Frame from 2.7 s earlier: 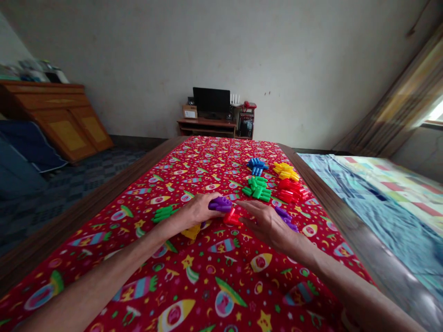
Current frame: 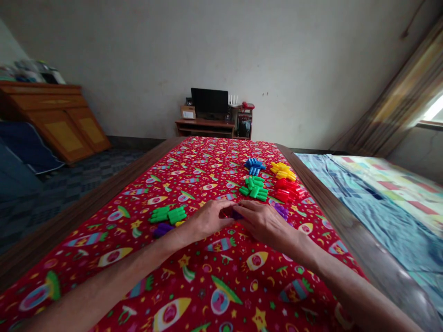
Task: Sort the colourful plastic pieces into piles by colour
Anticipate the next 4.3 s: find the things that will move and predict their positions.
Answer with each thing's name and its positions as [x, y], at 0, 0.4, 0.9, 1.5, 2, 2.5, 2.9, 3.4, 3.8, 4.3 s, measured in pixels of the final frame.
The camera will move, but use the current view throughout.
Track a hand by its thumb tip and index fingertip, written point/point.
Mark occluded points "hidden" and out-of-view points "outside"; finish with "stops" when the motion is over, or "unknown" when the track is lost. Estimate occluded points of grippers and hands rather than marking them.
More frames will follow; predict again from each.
purple plastic piece: [236, 213] [285, 205] hidden hidden hidden hidden hidden hidden hidden hidden
purple plastic piece: [163, 230] [166, 229] [168, 228] [212, 207] hidden hidden hidden [215, 214] [232, 199] [252, 182]
red plastic piece: hidden [231, 217] [231, 217] [260, 195] [279, 180] [284, 184] hidden hidden hidden hidden
yellow plastic piece: [180, 223] [180, 223] [180, 223] [180, 223] [212, 218] [213, 217] [214, 218] [205, 206] stops
left hand: [235, 220]/[240, 209] [196, 211]/[201, 208] [164, 243]/[169, 237] [209, 201]/[215, 203] [218, 222]/[223, 213] [218, 221]/[222, 212] [217, 224]/[222, 210] [212, 211]/[214, 203] [208, 206]/[213, 197] [205, 205]/[211, 202]
right hand: [239, 219]/[230, 213] [283, 211]/[276, 203] [288, 228]/[291, 229] [227, 221]/[219, 219] [282, 181]/[272, 180] [294, 182]/[283, 177] [296, 176]/[288, 173] [270, 178]/[267, 185] [218, 227]/[210, 225] [255, 178]/[253, 182]

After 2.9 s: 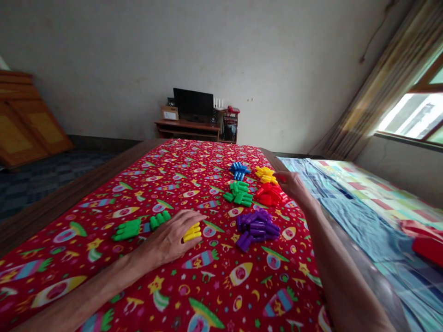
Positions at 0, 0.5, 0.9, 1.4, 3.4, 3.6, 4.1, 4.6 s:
purple plastic piece: hidden [197, 224] [215, 207] [236, 188] hidden hidden hidden hidden
yellow plastic piece: [192, 232] [182, 220] [179, 217] [181, 220] [217, 203] [218, 204] [260, 160] hidden
green plastic piece: [127, 230] [127, 230] [127, 230] [127, 230] [206, 206] hidden hidden hidden
green plastic piece: [160, 219] [160, 219] [160, 219] [160, 219] hidden [207, 215] [208, 207] [210, 201]
left hand: [198, 236]/[205, 220] [192, 221]/[196, 212] [188, 216]/[194, 205] [185, 216]/[192, 211] [219, 204]/[215, 210] [218, 203]/[215, 213] [213, 208]/[219, 209] [212, 207]/[218, 209]
right hand: [280, 181]/[272, 178] [254, 184]/[252, 191] [199, 240]/[190, 238] [239, 184]/[237, 188] [228, 207]/[221, 208] [224, 209]/[218, 208] [262, 162]/[262, 161] [263, 161]/[266, 166]

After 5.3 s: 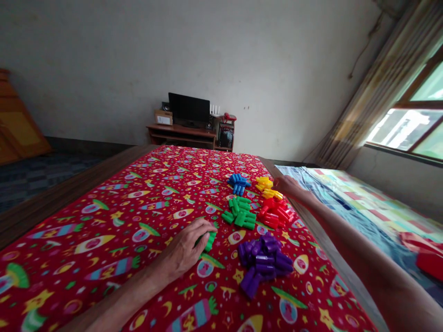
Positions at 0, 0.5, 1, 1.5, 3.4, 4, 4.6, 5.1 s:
green plastic piece: hidden hidden hidden hidden hidden [205, 234] [240, 194] [244, 206]
green plastic piece: [209, 241] [209, 240] [210, 239] [210, 240] [210, 240] [191, 256] [191, 256] [214, 206]
left hand: [209, 233]/[217, 234] [210, 233]/[217, 235] [210, 234]/[217, 235] [209, 234]/[217, 235] [210, 232]/[217, 235] [206, 223]/[198, 212] [202, 235]/[205, 222] [221, 213]/[218, 194]
right hand: [273, 187]/[273, 186] [275, 191]/[263, 191] [273, 179]/[270, 171] [277, 186]/[276, 188] unknown

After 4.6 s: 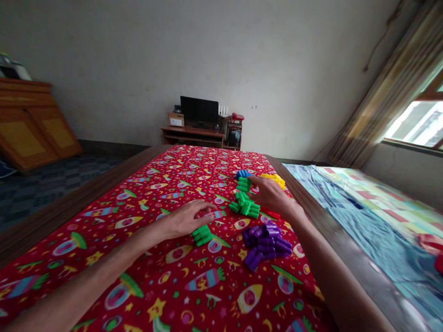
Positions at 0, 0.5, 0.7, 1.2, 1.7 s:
green plastic piece: [244, 184] [246, 196] hidden hidden hidden
green plastic piece: [202, 235] [221, 195] [239, 195] stops
left hand: [211, 219]/[214, 210] [228, 202]/[225, 187] [241, 199]/[238, 187] [239, 200]/[240, 193] [237, 200]/[240, 192]
right hand: [248, 196]/[246, 188] [251, 202]/[255, 200] [249, 203]/[255, 202] [258, 194]/[255, 200] [257, 199]/[253, 196]

